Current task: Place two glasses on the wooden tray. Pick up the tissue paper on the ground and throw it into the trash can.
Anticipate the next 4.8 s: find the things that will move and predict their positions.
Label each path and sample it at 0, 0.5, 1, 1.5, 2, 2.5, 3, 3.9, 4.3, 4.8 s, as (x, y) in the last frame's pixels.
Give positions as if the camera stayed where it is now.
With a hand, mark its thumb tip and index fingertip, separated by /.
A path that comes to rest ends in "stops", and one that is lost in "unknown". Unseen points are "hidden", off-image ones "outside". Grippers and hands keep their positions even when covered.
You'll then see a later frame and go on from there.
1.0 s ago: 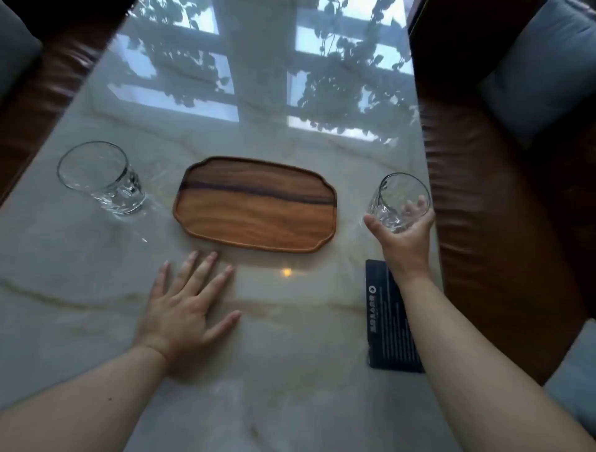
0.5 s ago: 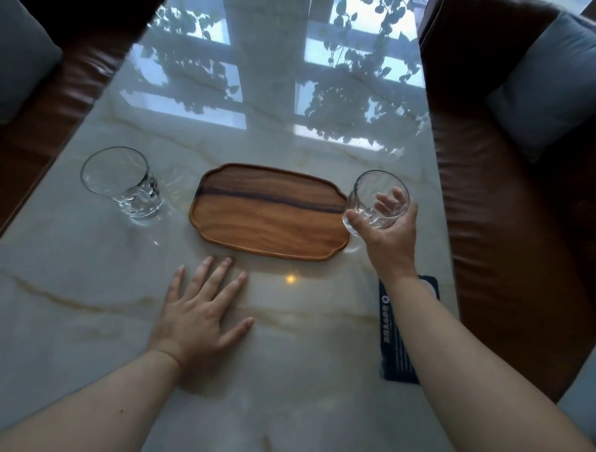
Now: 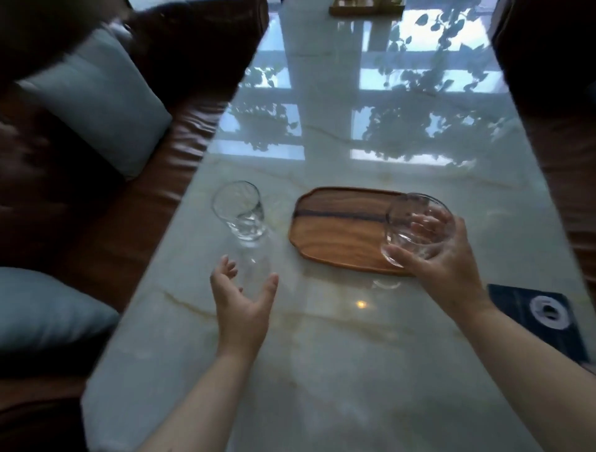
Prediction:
clear drinking glass: (417, 229) (388, 223) (409, 205) (427, 218) (411, 212) (409, 216) (409, 216) hidden hidden hidden
clear drinking glass: (240, 212) (242, 208) (309, 192) (339, 201) (332, 203) (334, 208) (334, 208) hidden hidden hidden
left hand: (276, 275)/(230, 257) (268, 217)/(225, 205) (335, 212)/(291, 183) (361, 226)/(326, 191) (360, 228)/(318, 196) (358, 293)/(303, 221) outside/(264, 432) outside outside outside
right hand: (388, 251)/(424, 211) (359, 246)/(394, 203) (386, 227)/(421, 185) (402, 242)/(438, 206) (389, 237)/(421, 200) (414, 268)/(462, 202) outside/(388, 444) outside outside outside

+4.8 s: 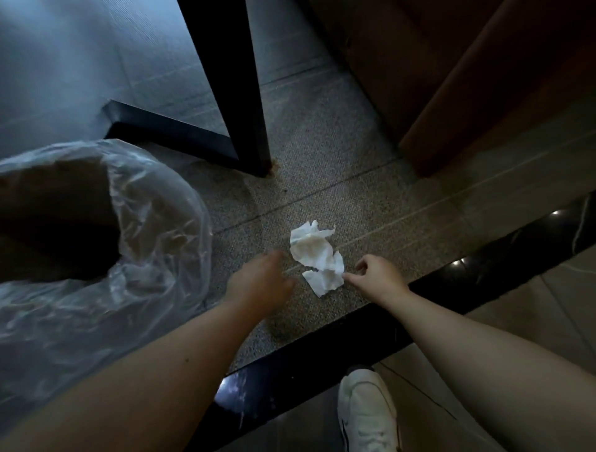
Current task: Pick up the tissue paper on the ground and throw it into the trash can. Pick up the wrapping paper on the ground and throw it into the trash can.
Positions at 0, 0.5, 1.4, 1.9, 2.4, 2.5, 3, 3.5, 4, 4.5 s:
crumpled white tissue: (317, 257) (325, 256) (295, 237) (31, 205) outside outside (1, 274) hidden hidden hidden
left hand: (299, 275)/(284, 256) (306, 253)/(298, 235) (266, 260)/(262, 267) outside outside outside outside outside outside/(31, 436) outside
right hand: (338, 273)/(357, 271) (354, 275)/(362, 278) (323, 224)/(326, 227) (116, 179)/(119, 175) outside (16, 217)/(17, 221) outside outside (89, 451)/(83, 426) (97, 413)/(73, 383)

